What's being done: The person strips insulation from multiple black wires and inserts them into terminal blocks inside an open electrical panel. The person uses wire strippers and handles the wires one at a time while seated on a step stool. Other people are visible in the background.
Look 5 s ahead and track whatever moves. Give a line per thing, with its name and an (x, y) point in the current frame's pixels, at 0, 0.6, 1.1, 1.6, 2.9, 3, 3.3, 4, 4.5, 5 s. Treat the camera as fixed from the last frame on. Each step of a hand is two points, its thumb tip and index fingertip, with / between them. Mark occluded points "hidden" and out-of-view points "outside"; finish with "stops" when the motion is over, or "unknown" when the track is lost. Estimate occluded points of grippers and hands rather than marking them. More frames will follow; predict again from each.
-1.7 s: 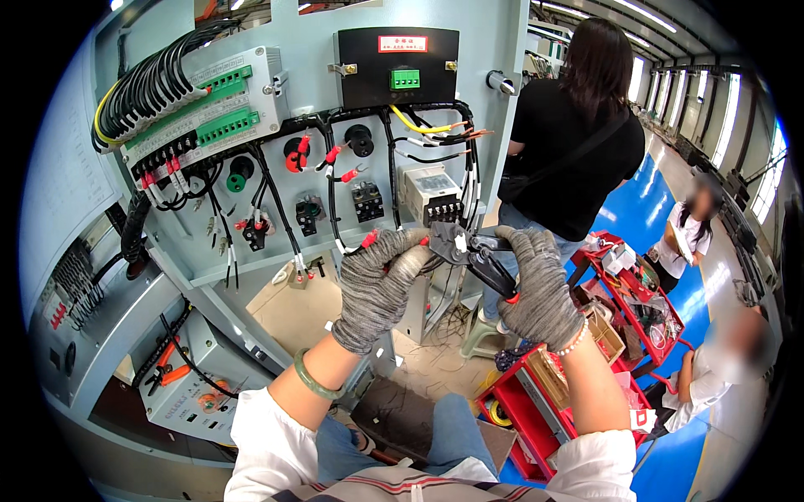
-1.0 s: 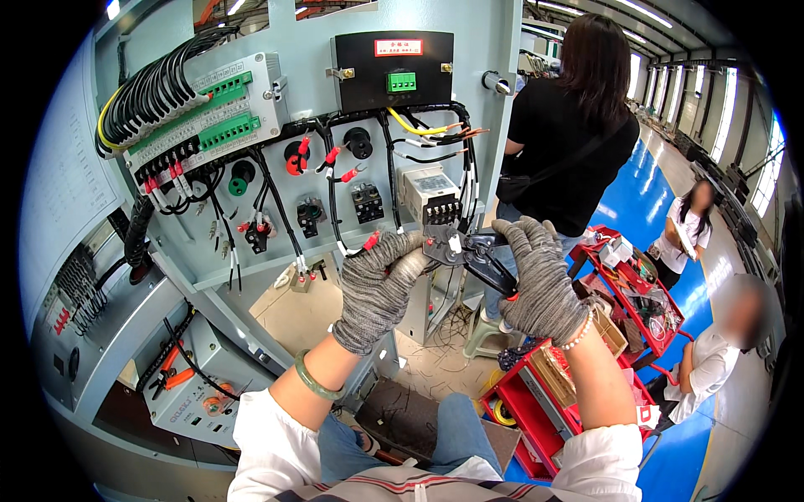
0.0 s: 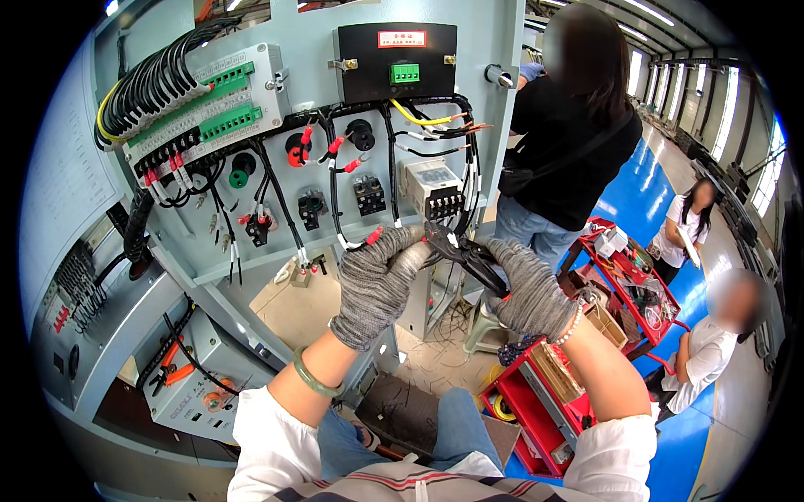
black crimping pliers with red handles: (467, 255) (464, 253) (514, 265) (485, 312) (448, 343) (451, 340) (449, 339) (482, 324) (471, 322) (514, 272)
handful of small red terminals: hidden hidden hidden hidden (425, 374) (425, 374) (431, 390) hidden hidden hidden
left hand: (425, 250)/(422, 231) (424, 246)/(422, 230) (404, 268)/(395, 241) (444, 364)/(442, 356) (415, 344)/(434, 336) (418, 344)/(437, 338) (431, 355)/(442, 350) (430, 350)/(437, 349) (433, 350)/(431, 353) (410, 262)/(403, 232)
right hand: (489, 293)/(483, 241) (489, 291)/(483, 246) (493, 319)/(499, 261) (463, 409)/(447, 350) (444, 368)/(452, 345) (446, 366)/(454, 344) (450, 363)/(458, 344) (458, 362)/(461, 341) (452, 363)/(456, 345) (475, 321)/(479, 301)

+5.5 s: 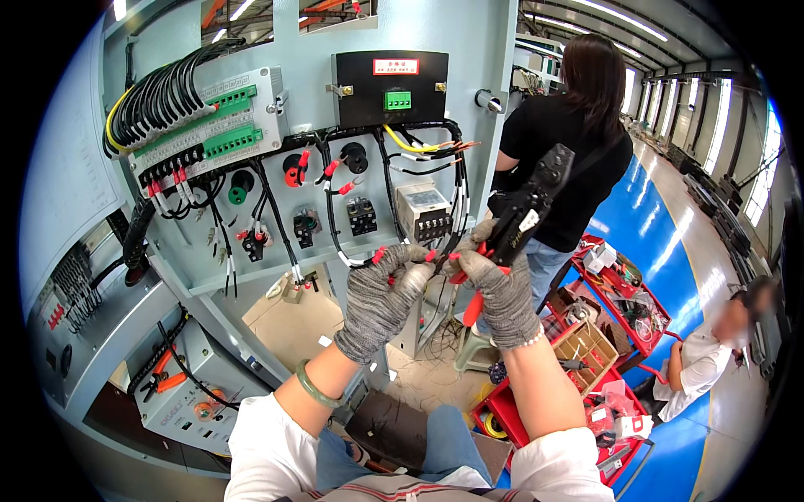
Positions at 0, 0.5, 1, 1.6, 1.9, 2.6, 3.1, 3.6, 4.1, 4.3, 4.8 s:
black crimping pliers with red handles: (521, 217) (510, 206) (476, 213) (481, 235) (471, 269) (464, 272) (463, 273) (457, 277) (447, 284) (423, 276) (434, 342)
black wire with red terminal: (430, 256) (429, 252) (431, 251) (414, 249) (412, 248) hidden hidden hidden hidden hidden hidden
black wire with red terminal: (441, 260) (440, 251) (438, 256) (424, 252) (423, 252) (417, 256) (414, 256) (412, 256) (405, 256) (383, 249) (401, 273)
left hand: (426, 269)/(425, 255) (426, 269)/(421, 254) (427, 268)/(425, 253) (420, 263)/(422, 248) (420, 262)/(422, 246) (420, 270)/(420, 251) (419, 268)/(420, 252) (416, 268)/(417, 253) (402, 268)/(396, 251) (371, 254)/(371, 239) (379, 344)/(397, 338)
right hand: (464, 256)/(473, 237) (452, 250)/(459, 229) (448, 252)/(456, 216) (488, 282)/(495, 226) (486, 313)/(490, 251) (488, 312)/(485, 252) (486, 305)/(479, 265) (483, 313)/(474, 261) (467, 315)/(452, 282) (451, 311)/(455, 272) (440, 369)/(445, 345)

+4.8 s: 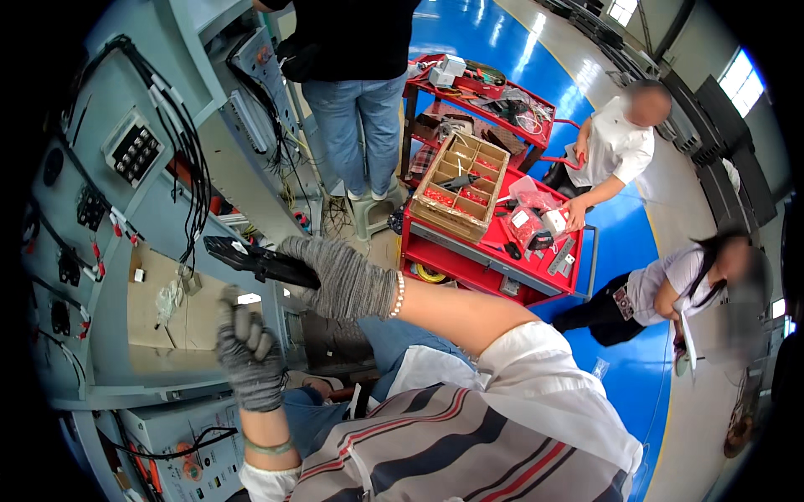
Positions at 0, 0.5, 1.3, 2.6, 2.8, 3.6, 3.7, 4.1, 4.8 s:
black crimping pliers with red handles: (264, 262) (257, 329) (261, 329) (276, 197) (272, 176) (244, 92) (240, 94) (239, 82) (196, 93)
black wire with red terminal: (133, 238) (133, 238) (133, 238) (133, 238) (133, 238) (153, 211) (151, 214) (135, 204) (129, 202)
left hand: (220, 304)/(230, 284) (247, 312)/(256, 286) (256, 300)/(272, 280) (184, 267)/(203, 249) (162, 253)/(152, 231) (184, 217)/(173, 196) (182, 215)/(173, 197) (177, 202)/(168, 187) (173, 201)/(165, 189)
right hand: (291, 287)/(279, 257) (288, 347)/(266, 299) (290, 346)/(262, 293) (266, 261)/(263, 241) (260, 245)/(246, 201) (212, 164)/(211, 140) (210, 166)/(208, 143) (200, 158)/(201, 134) (172, 181)/(170, 142)

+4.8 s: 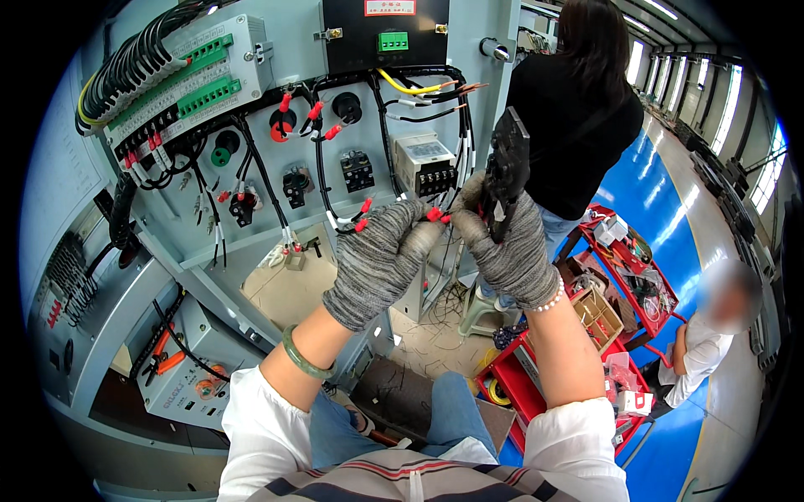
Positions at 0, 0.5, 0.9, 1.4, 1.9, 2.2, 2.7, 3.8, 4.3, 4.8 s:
black crimping pliers with red handles: (505, 179) (514, 210) (520, 275) (480, 397) (520, 282) (480, 253) (477, 250) (471, 246) (464, 253) (462, 251)
black wire with red terminal: (433, 215) (433, 212) (419, 212) (376, 189) (416, 217) (414, 220) stops
left hand: (435, 231)/(429, 215) (436, 230)/(434, 209) (423, 229)/(422, 208) (380, 203)/(388, 184) (424, 232)/(424, 212) (422, 237)/(419, 216) (418, 234)/(419, 216) (416, 240)/(414, 218) stops
right hand: (452, 221)/(463, 192) (503, 243)/(508, 195) (504, 313)/(502, 288) (455, 423)/(463, 413) (506, 335)/(534, 271) (498, 312)/(518, 234) (499, 309)/(517, 229) (500, 278)/(505, 219) (486, 299)/(481, 257) (476, 301)/(480, 229)

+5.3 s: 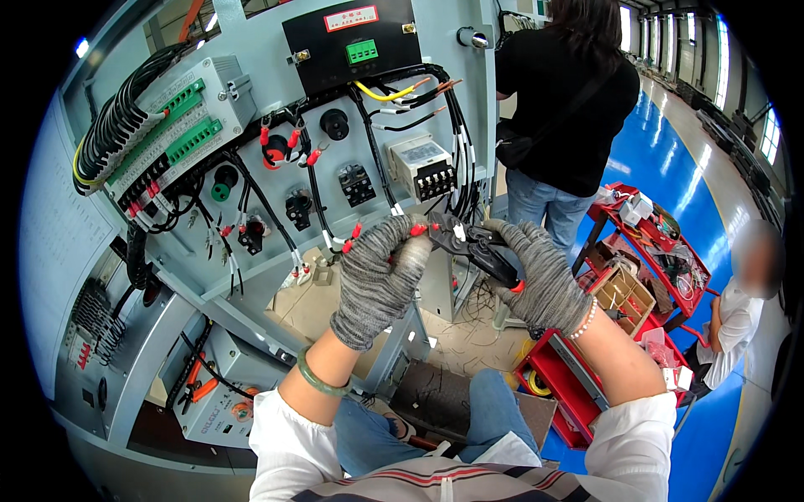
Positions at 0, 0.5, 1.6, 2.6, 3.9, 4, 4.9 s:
black crimping pliers with red handles: (479, 248) (477, 253) (452, 357) (473, 362) (509, 81) (509, 81) (507, 131)
black wire with red terminal: (418, 230) (421, 231) (407, 247) stops
short black wire with white sleeve: (407, 125) (407, 125) (407, 125) (407, 125) (432, 133) (431, 133) (424, 133)
left hand: (423, 243)/(420, 226) (427, 241)/(420, 224) (417, 347)/(440, 333) (445, 351)/(457, 363) (426, 147)/(421, 132) (425, 147)/(421, 132) (421, 140)/(426, 129)
right hand: (497, 290)/(491, 224) (496, 294)/(492, 241) (450, 381)/(455, 360) (469, 370)/(472, 346) (465, 122)/(468, 110) (464, 122)/(467, 110) (504, 177)/(510, 121)

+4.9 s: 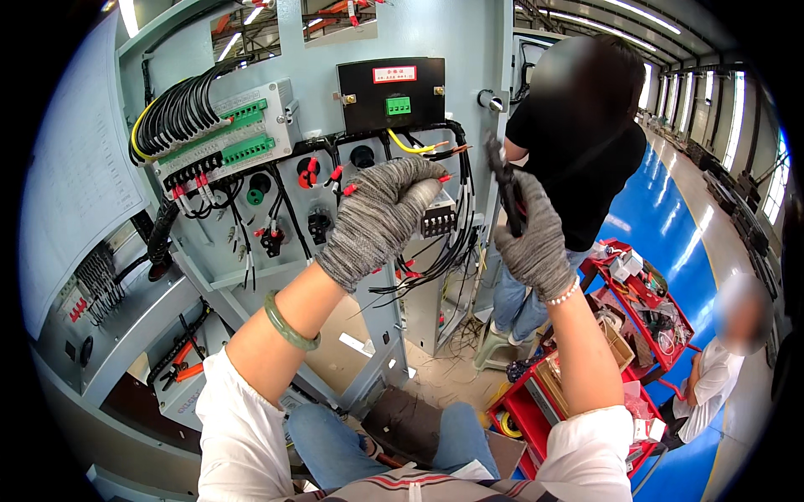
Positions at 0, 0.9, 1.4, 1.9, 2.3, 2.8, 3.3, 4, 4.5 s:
black crimping pliers with red handles: (506, 186) (466, 207) (469, 203) (465, 197) (466, 209) (467, 203) (464, 213) (522, 357) (476, 394)
left hand: (433, 186)/(438, 176) (421, 186)/(426, 175) (420, 186)/(424, 176) (419, 186)/(425, 174) (422, 189)/(423, 178) (424, 186)/(426, 177) (427, 187)/(427, 183) (464, 395)/(466, 359) (446, 420)/(445, 416)
right hand: (498, 225)/(511, 177) (483, 253)/(484, 191) (488, 243)/(489, 185) (484, 216)/(482, 182) (479, 244)/(477, 222) (485, 232)/(482, 188) (476, 248)/(475, 221) (510, 395)/(500, 343) (468, 451)/(456, 421)

